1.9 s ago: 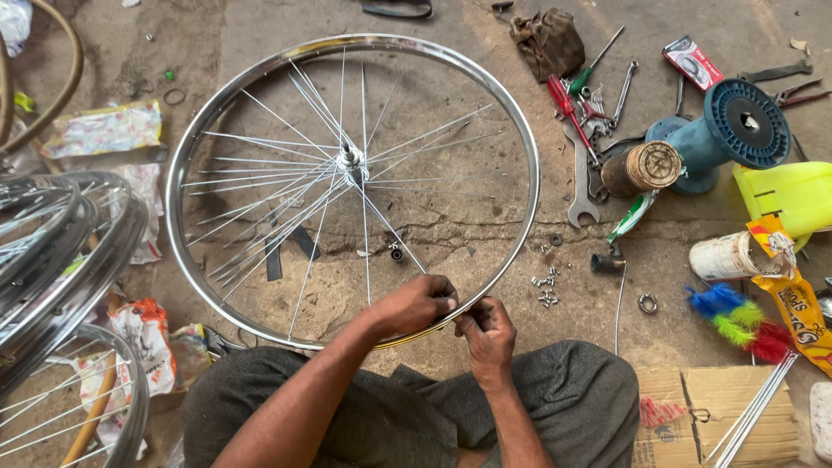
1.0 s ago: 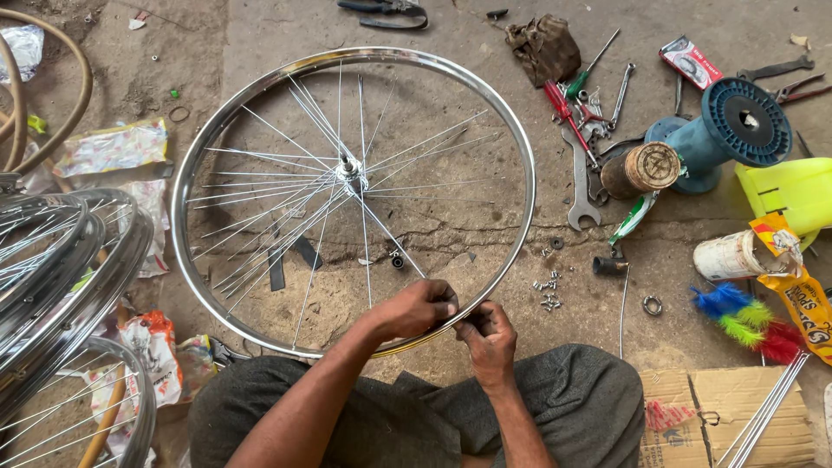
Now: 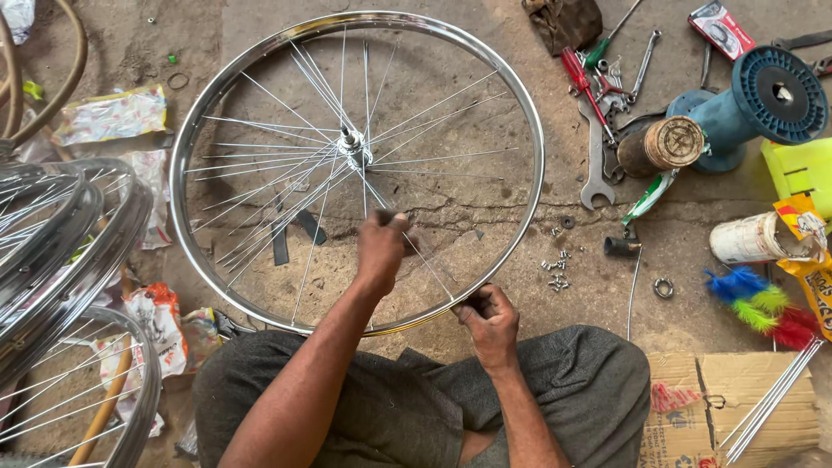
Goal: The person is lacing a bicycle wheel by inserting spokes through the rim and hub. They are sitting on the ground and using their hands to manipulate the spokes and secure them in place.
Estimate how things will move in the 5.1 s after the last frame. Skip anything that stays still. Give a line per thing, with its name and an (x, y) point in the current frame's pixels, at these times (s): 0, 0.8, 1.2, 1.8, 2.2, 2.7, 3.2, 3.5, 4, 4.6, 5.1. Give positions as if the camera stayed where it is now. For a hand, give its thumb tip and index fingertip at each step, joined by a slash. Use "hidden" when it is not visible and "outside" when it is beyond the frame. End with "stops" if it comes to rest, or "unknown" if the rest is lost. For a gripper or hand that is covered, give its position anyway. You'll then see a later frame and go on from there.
chrome spoked bicycle wheel: (358, 172) (357, 188) (381, 172) (373, 178) (359, 171) (370, 175) (380, 168) (370, 175) (385, 178) (370, 183) (364, 185)
left hand: (409, 221)/(404, 215) (403, 246)/(406, 236) (404, 289)/(397, 276) (435, 307)/(424, 318) (392, 217)/(382, 206) (381, 203)/(380, 202) (378, 203)/(378, 202) (374, 194)/(372, 198) (366, 195)/(369, 202) (367, 192)/(360, 182) (389, 190)/(380, 197)
right hand: (457, 304)/(463, 299) (472, 293)/(476, 293) (472, 286)/(485, 285) (487, 285)/(480, 291) (470, 211)/(466, 207) (369, 120)/(359, 125) (385, 129)/(378, 112) (387, 131)/(389, 124) (408, 138)/(404, 140) (431, 178)/(413, 183) (415, 209)/(412, 195)

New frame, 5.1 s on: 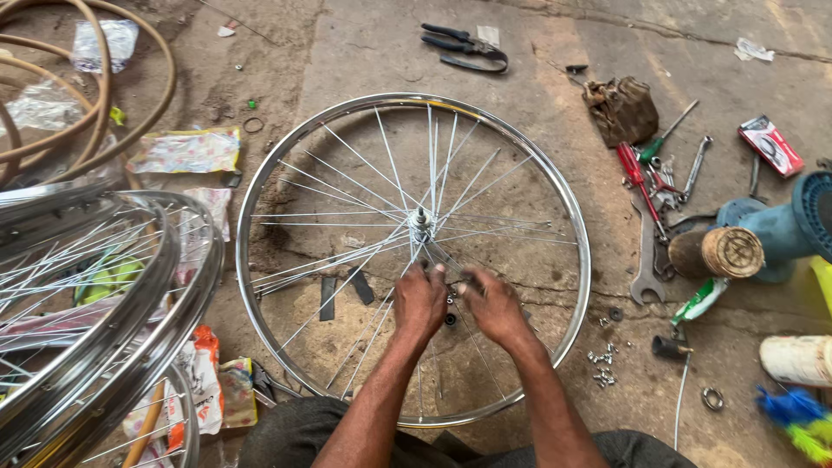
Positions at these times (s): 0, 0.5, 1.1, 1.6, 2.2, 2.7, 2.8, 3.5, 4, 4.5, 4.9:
left hand: (440, 264)/(428, 267) (440, 270)/(431, 268) (437, 273)/(441, 281) stops
right hand: (464, 288)/(462, 271) (456, 206)/(448, 207) (446, 201)/(445, 206) (447, 200)/(450, 205) (472, 228)/(456, 250) (455, 187)/(454, 182) (455, 187)/(451, 182) (443, 164)/(444, 160) (442, 164)/(439, 154) (481, 212)/(492, 200) (450, 198)/(455, 189)

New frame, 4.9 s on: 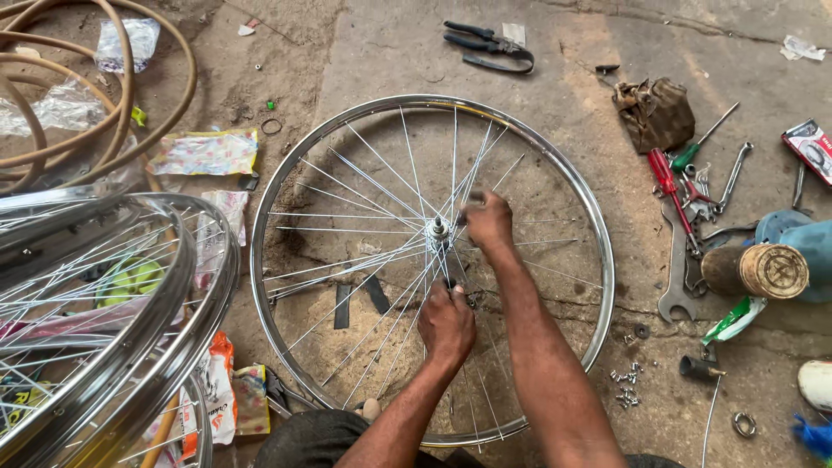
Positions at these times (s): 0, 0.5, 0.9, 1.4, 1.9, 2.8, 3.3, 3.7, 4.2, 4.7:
chrome spoked bicycle wheel: (433, 264) (431, 263) (432, 261) (429, 260) (425, 261) (436, 269) (435, 287) (434, 277) (430, 264) (431, 273)
left hand: (456, 288)/(455, 293) (461, 287)/(456, 288) (456, 286)/(455, 287) (453, 284)/(455, 285) (461, 278)/(457, 290) (471, 304)/(472, 310) (488, 396)/(483, 418) (513, 394)/(509, 405) (523, 398)/(517, 398) (522, 399)/(516, 399)
right hand: (465, 206)/(470, 197) (463, 210)/(454, 199) (468, 209)/(467, 207) (483, 226)/(472, 228) (480, 356)/(483, 332) (492, 392)/(490, 370) (550, 410)/(539, 405) (585, 387)/(584, 366) (615, 372)/(660, 382) (621, 344)/(661, 348)

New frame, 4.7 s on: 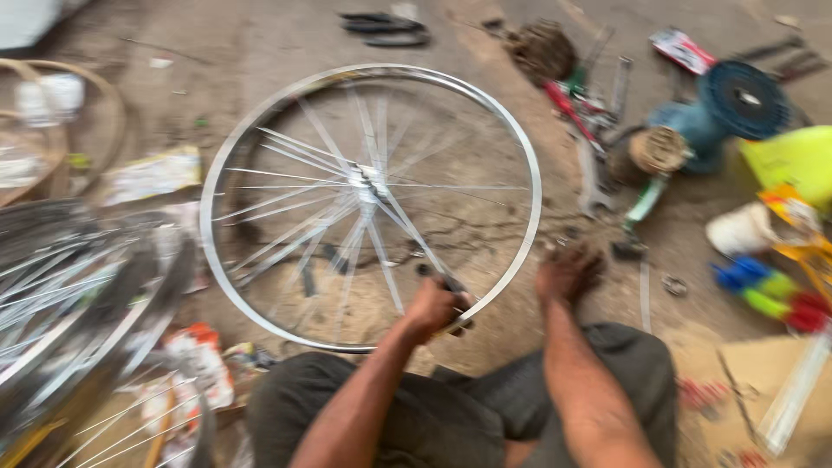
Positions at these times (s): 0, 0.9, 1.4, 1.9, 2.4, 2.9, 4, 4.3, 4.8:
handful of small metal spoke nipples: hidden hidden (559, 283) (547, 295) hidden hidden hidden hidden hidden
right hand: (552, 245)/(586, 242) (546, 286)/(549, 284) (570, 286)/(570, 271) (564, 282)/(557, 280) (484, 322)/(483, 315) (470, 320)/(477, 314) (475, 316)/(484, 313) (468, 320)/(477, 317) (484, 308)/(495, 306)

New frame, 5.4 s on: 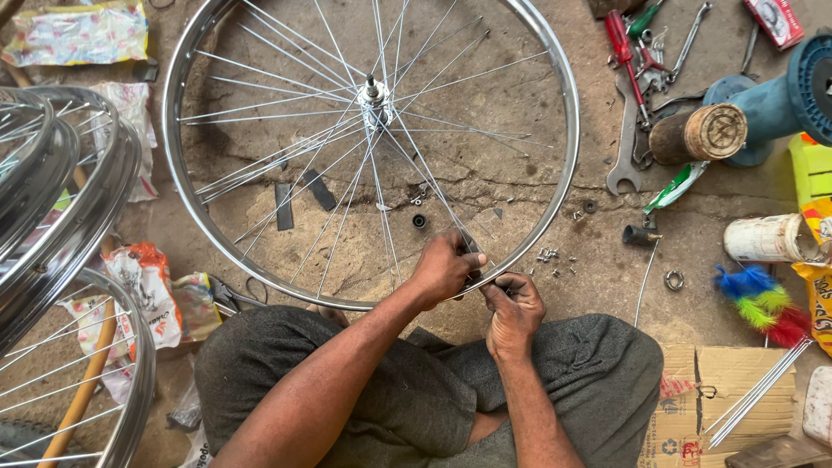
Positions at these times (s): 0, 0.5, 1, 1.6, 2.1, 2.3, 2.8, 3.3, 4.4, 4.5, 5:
chrome spoked bicycle wheel: (372, 127) (374, 131) (373, 133) (375, 135) (380, 143) (381, 141) (379, 139) (378, 139) (376, 133) (380, 129) (373, 140)
left hand: (484, 255)/(473, 258) (483, 255)/(473, 261) (482, 256)/(474, 262) (463, 242)/(455, 240) (487, 268)/(467, 280) (486, 268)/(468, 281) (488, 280)/(475, 285) (482, 267)/(462, 280) (486, 264)/(462, 279) (474, 238)/(470, 247) (469, 271)/(462, 290)
right hand: (487, 285)/(498, 282) (485, 285)/(493, 280) (483, 288)/(486, 282) (482, 289)/(487, 283) (481, 291)/(488, 286) (481, 291)/(488, 285) (479, 294)/(486, 286) stops

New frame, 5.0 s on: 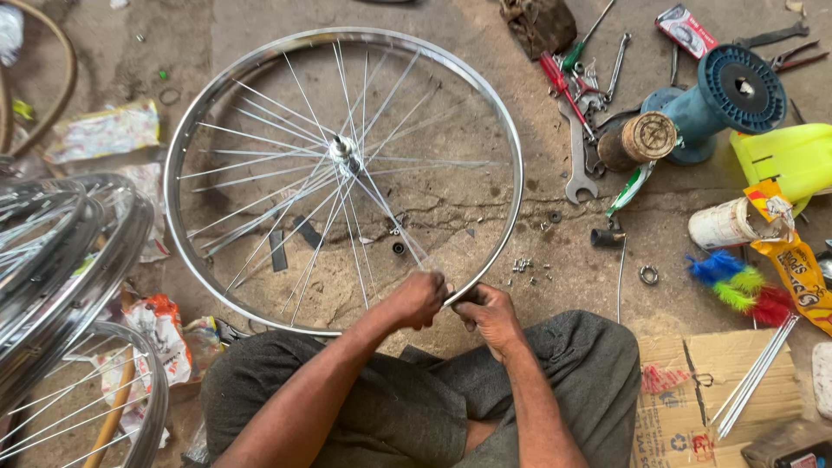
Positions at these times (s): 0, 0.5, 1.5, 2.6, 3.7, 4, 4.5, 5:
chrome spoked bicycle wheel: (343, 178) (365, 184) (353, 171) (353, 165) (357, 163) (358, 162) (354, 165) (351, 172)
left hand: (443, 283)/(440, 301) (417, 304)/(408, 296) (450, 272)/(447, 277) (458, 263)/(460, 281) (471, 260)/(466, 280) (467, 260)/(463, 279) (463, 262)/(460, 281) (453, 267)/(438, 276)
right hand: (458, 304)/(459, 299) (489, 292)/(488, 284) (483, 294)/(485, 285) (471, 293)/(478, 288) (477, 289)/(487, 286) (478, 286)/(488, 282) (472, 290)/(482, 282) (472, 287)/(481, 278)

